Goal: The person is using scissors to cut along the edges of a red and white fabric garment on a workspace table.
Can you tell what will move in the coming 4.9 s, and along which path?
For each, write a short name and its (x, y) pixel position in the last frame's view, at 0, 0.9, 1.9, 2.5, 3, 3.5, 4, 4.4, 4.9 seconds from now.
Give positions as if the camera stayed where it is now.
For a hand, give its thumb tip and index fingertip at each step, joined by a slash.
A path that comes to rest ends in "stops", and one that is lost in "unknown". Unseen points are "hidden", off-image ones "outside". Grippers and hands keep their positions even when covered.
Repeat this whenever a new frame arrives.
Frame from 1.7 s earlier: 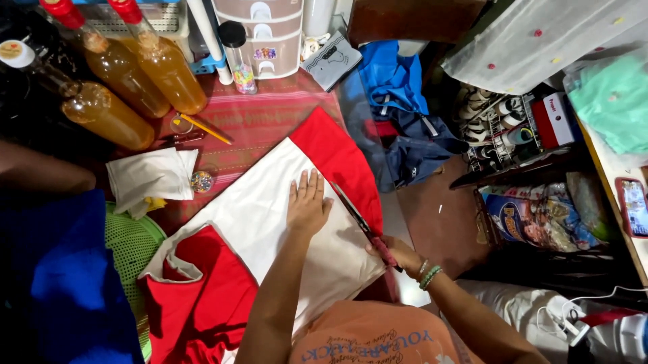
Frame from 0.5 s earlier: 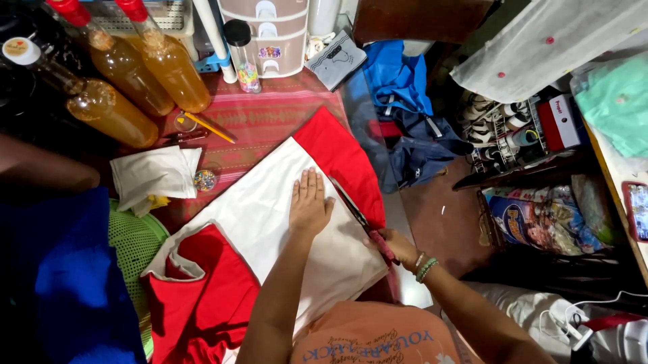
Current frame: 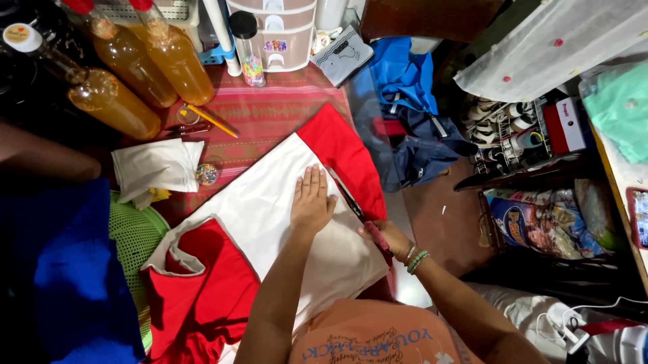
pink-handled scissors: (361, 216) (353, 201) (351, 198) (345, 190) (345, 190) (338, 179) (337, 180) (335, 174) (330, 168)
left hand: (336, 198)/(322, 172) (316, 175)/(309, 154) (316, 173)/(308, 152) (316, 174)/(307, 151) (316, 173)/(306, 151) (316, 173)/(303, 150) (313, 167)/(301, 147) stops
right hand: (356, 225)/(363, 234) (350, 214)/(360, 225) (350, 211)/(361, 220) (340, 203)/(353, 212) (343, 208)/(353, 210) (333, 190)/(343, 193) (336, 196)/(350, 201) (331, 191)/(347, 199) (325, 185)/(341, 191)

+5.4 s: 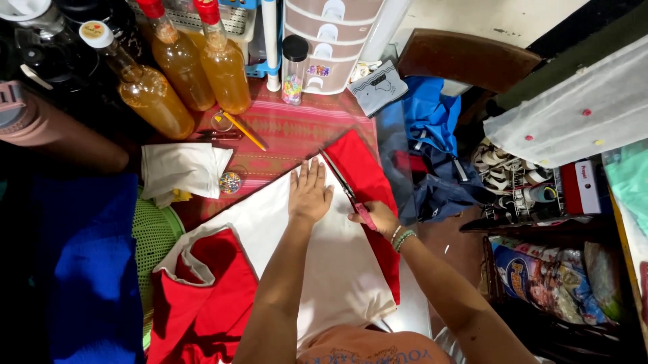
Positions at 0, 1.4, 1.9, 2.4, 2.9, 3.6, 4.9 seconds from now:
pink-handled scissors: (351, 195) (351, 187) (357, 177) (366, 199) (373, 218) (373, 232) (372, 231)
left hand: (332, 188)/(322, 166) (332, 189)/(321, 166) (331, 187)/(321, 165) (311, 167)/(309, 158) (313, 161)/(312, 146) (307, 171)/(300, 159) (314, 165)/(323, 170)
right hand: (345, 216)/(358, 219) (344, 207)/(360, 212) (350, 200)/(365, 200) (363, 220)/(380, 226) (372, 231)/(384, 241) (376, 254)/(386, 260) (373, 254)/(387, 260)

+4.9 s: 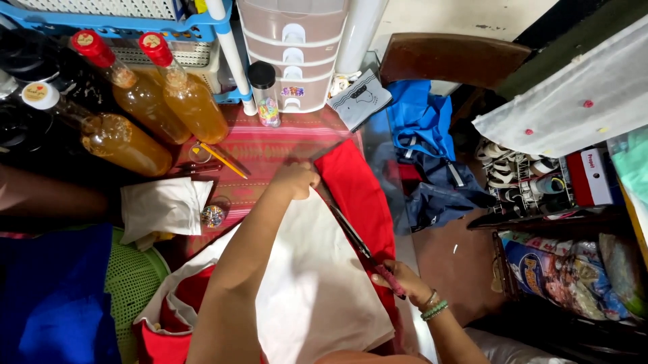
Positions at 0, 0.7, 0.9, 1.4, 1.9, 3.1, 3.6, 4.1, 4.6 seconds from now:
pink-handled scissors: (366, 251) (365, 251) (366, 251) (366, 251) (366, 251) (350, 227) (346, 224) (346, 223) (344, 219)
left hand: (300, 189)/(310, 192) (297, 189)/(304, 186) (297, 187)/(299, 192) (296, 199)/(306, 201) (302, 186)/(297, 182) (317, 211)/(308, 188) stops
right hand: (368, 277)/(384, 280) (367, 276)/(385, 279) (366, 277)/(383, 279) (367, 277)/(385, 279) (366, 277)/(384, 278) (352, 243)/(358, 245) (343, 241)/(360, 248) (345, 245)/(361, 249) (342, 235)/(358, 242)

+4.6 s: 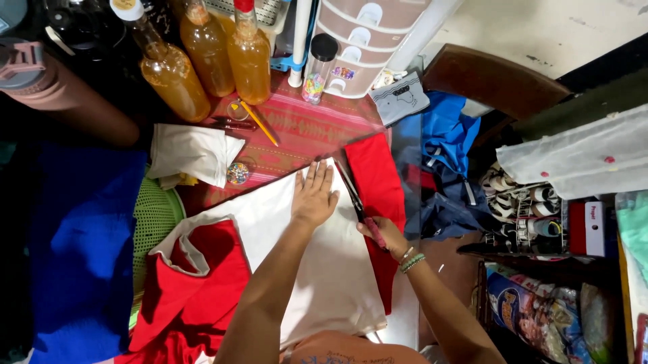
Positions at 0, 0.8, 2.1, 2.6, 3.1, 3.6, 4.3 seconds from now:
left hand: (338, 193)/(330, 169) (331, 172)/(322, 159) (336, 174)/(332, 157) (336, 172)/(331, 156) (337, 169)/(331, 152) (336, 167)/(327, 150) (337, 167)/(326, 151)
right hand: (354, 223)/(367, 233) (356, 223)/(365, 232) (357, 239)/(368, 242) (355, 237)/(367, 242) (354, 240)/(369, 243) (356, 237)/(369, 241) (351, 226)/(365, 231)

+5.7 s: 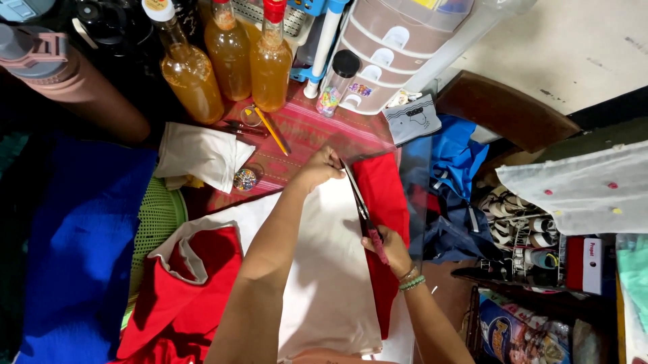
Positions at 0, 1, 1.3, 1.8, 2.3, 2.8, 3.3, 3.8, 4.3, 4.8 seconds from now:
pink-handled scissors: (364, 212) (365, 213) (365, 214) (364, 214) (361, 214) (362, 213) (363, 213) (363, 214) (372, 218) (381, 233)
red and white garment: (268, 266) (269, 267) (269, 267) (269, 266) (267, 268) (267, 268) (267, 269) (267, 268) (254, 270) (254, 270)
left hand: (347, 177)/(338, 159) (345, 175)/(337, 158) (345, 175)/(337, 159) (343, 173)/(336, 157) (344, 173)/(337, 168) (342, 175)/(334, 160) (343, 174)/(334, 161) (342, 175)/(334, 163) (334, 175)/(340, 169) (347, 179)/(346, 171)
right hand: (359, 239)/(372, 242) (361, 239)/(372, 242) (361, 240)/(373, 243) (359, 239)/(371, 243) (356, 239)/(368, 244) (356, 239)/(369, 243) (357, 240)/(369, 242) (357, 239)/(370, 244) (368, 241)/(378, 248) (377, 256)/(386, 265)

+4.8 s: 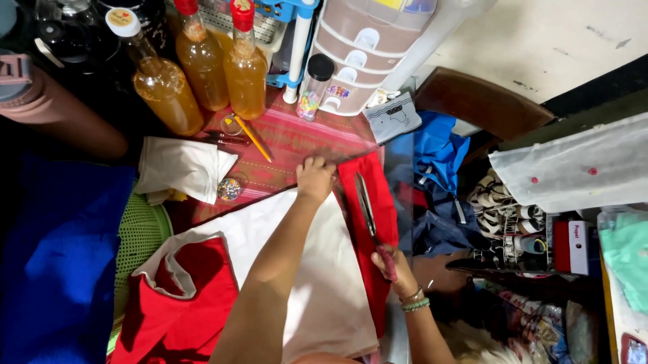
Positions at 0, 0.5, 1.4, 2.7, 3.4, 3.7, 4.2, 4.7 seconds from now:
pink-handled scissors: (372, 229) (374, 245) (333, 274) (394, 292) (331, 210) (318, 213) stops
red fabric strip: (378, 210) (378, 210) (378, 210) (378, 210) (378, 210) (368, 207) (379, 266) outside
left hand: (335, 177)/(333, 170) (319, 184)/(312, 186) (324, 340)/(313, 337) (355, 139)/(357, 126) (315, 298)/(303, 269) stops
right hand: (369, 251)/(378, 259) (369, 269)/(384, 277) (342, 309)/(352, 298) (396, 323)/(394, 317) (331, 241)/(342, 237) (350, 229)/(359, 212) (397, 274)/(402, 273) outside

